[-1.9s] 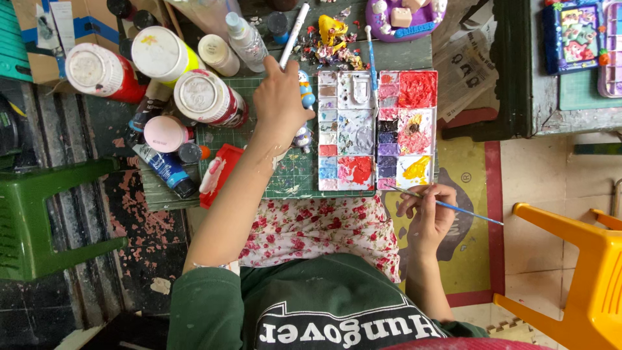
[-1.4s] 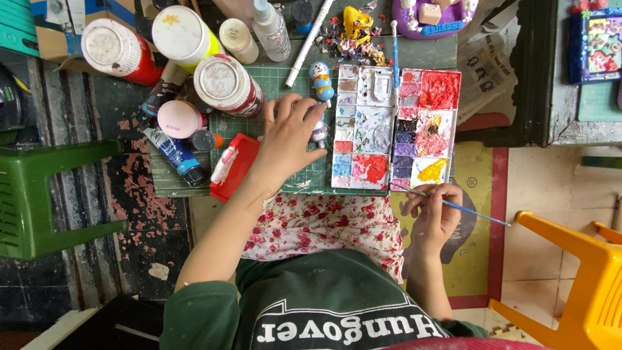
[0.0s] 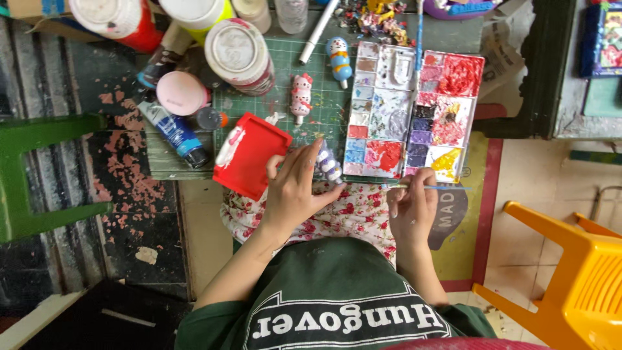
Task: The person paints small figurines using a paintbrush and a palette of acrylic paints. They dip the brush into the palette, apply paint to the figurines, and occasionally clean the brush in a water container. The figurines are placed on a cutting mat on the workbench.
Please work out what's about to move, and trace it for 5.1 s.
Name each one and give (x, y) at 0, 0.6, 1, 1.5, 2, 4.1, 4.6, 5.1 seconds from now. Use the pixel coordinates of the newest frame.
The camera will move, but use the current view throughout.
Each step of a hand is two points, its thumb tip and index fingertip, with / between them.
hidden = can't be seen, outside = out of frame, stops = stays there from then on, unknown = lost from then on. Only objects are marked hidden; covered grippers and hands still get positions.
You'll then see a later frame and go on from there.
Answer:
blue-handled thin paintbrush: (428, 187) (441, 191) (428, 177) (409, 148) (391, 102) hidden hidden hidden
purple and white striped figurine: (328, 163) (320, 163) stops
left hand: (340, 183)/(317, 139) (332, 185)/(313, 139) (340, 187)/(328, 158) (344, 183)/(338, 162) (344, 178)/(340, 164) (304, 176)/(297, 157) (259, 168)/(251, 155) (310, 180)/(311, 151)
right hand: (420, 178)/(419, 181) (415, 173)/(417, 172) (402, 170)/(407, 167) (396, 150)/(396, 148) (372, 118)/(371, 118) unknown

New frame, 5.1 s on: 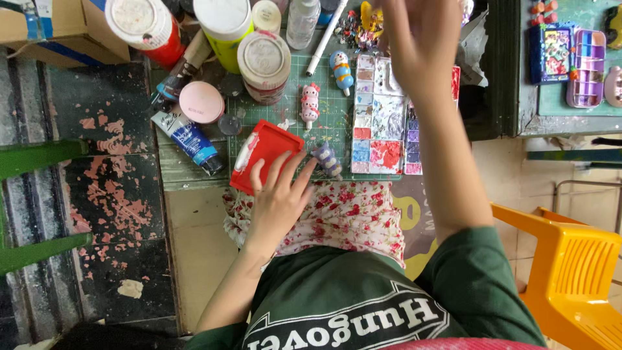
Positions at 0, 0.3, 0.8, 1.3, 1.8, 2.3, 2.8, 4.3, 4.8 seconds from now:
purple and white striped figurine: (328, 160) (328, 160) (329, 164) (320, 163) (316, 165) (351, 148) (322, 154) stops
left hand: (313, 187)/(313, 158) (325, 190)/(336, 149) (328, 184)/(324, 138) (315, 185)/(317, 143) (308, 189)/(319, 147) (359, 160)/(360, 121) (185, 125)/(186, 109) (214, 136)/(207, 133) (225, 133)/(217, 114)
right hand: (402, 32)/(405, 12) (418, 159)/(429, 163) (437, 172)/(452, 169) (443, 163)/(454, 159) (477, 148)/(485, 145) (344, 179)/(334, 149) (401, 122)/(403, 112) (363, 131)/(370, 124) outside

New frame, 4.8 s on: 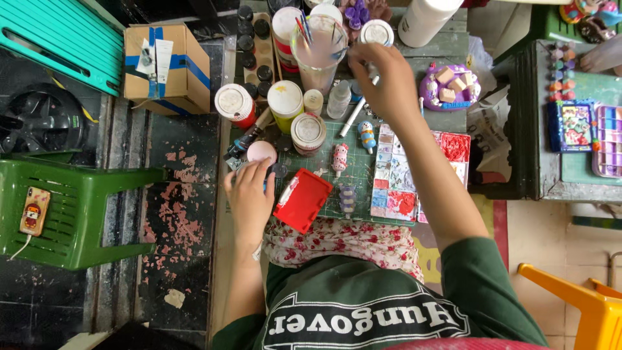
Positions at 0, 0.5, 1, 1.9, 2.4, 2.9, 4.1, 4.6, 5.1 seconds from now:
red-handled paintbrush: hidden hidden hidden hidden hidden hidden (517, 148) (486, 205) (480, 215)
left hand: (273, 174)/(269, 160) (277, 174)/(272, 159) (276, 172)/(267, 153) (278, 172)/(268, 153) (276, 175)/(267, 157) (269, 172)/(263, 158) (264, 172)/(257, 158) (311, 187)/(312, 178) (330, 204)/(328, 200)
right hand: (358, 67)/(357, 54) (314, 25)/(316, 19) outside (325, 3)/(327, 1) unknown

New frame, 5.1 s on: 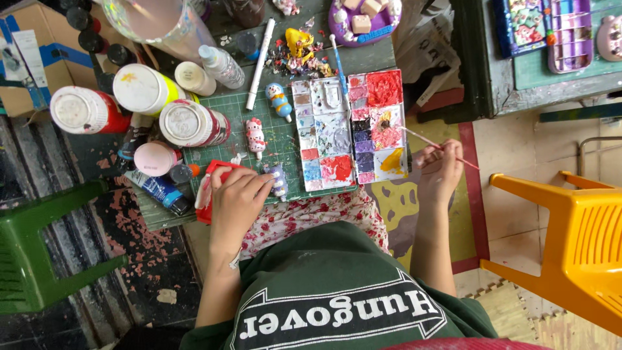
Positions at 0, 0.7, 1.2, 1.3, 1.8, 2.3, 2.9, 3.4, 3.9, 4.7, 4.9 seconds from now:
red-handled paintbrush: (437, 147) (443, 133) (441, 145) (443, 147) (432, 144) (430, 145) (433, 145) (361, 127) (361, 134) (391, 134) (456, 133)
left hand: (271, 182)/(268, 178) (290, 177)/(284, 166) (290, 174)/(285, 165) (290, 173)/(285, 164) (288, 171)/(284, 164) (288, 171)/(283, 164) (289, 171)/(285, 164) (296, 172)/(291, 162) stops
right hand: (453, 144)/(444, 146) (450, 130)/(447, 131) (455, 142)/(445, 144) (457, 142)/(447, 144) (442, 140)/(436, 142) (437, 139)/(431, 140) (446, 140)/(437, 141) (356, 122)/(355, 121) (351, 133)/(355, 128) (386, 131)/(386, 130) (443, 125)/(444, 126)

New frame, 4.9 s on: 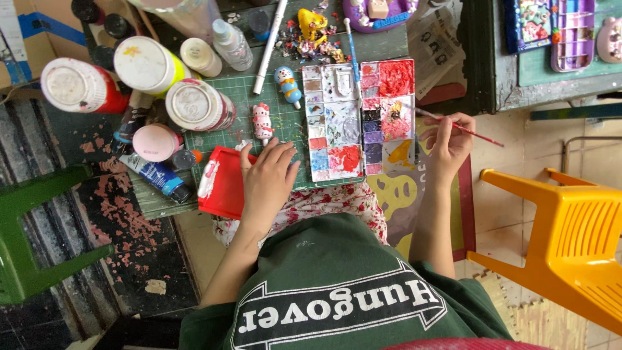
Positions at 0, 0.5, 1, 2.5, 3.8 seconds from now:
red-handled paintbrush: (459, 127) (442, 135) (448, 133) (358, 135) (458, 134)
right hand: (446, 119)/(448, 119) (443, 130)/(443, 131) (447, 129)/(447, 129) (354, 133)/(353, 129) (455, 126)/(460, 127)

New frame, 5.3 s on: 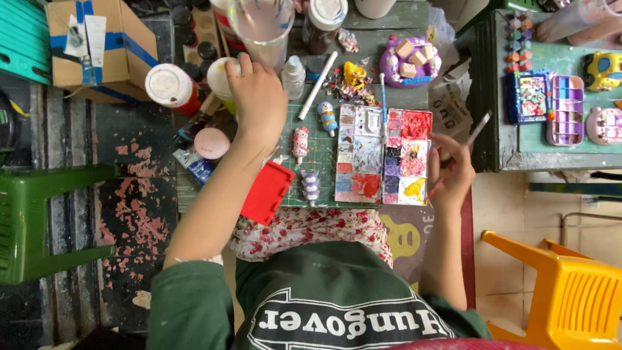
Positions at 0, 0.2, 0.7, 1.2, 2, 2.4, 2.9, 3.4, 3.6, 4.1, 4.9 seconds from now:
red-handled paintbrush: (463, 148) (477, 189) (464, 199) (456, 212) (442, 219) (440, 220) (397, 159) (384, 158) (373, 166) (439, 177) (443, 220)
left hand: (282, 89)/(265, 73) (265, 77)/(258, 74) (242, 75)/(235, 73) (248, 77)/(236, 69) (299, 176)/(294, 163) (332, 211)/(332, 201) (324, 204)/(321, 192) (329, 205)/(328, 192) (329, 205)/(327, 193) (326, 204)/(324, 195) (319, 211)/(315, 199)
right hand: (433, 150)/(438, 139) (457, 175)/(463, 173) (461, 189)/(451, 187) (466, 210)/(458, 200) (434, 209)/(433, 211) (438, 213)/(436, 212) (396, 158)/(398, 157) (374, 155)/(379, 151) (368, 164)/(369, 159) (429, 177)/(431, 176) (439, 212)/(437, 210)

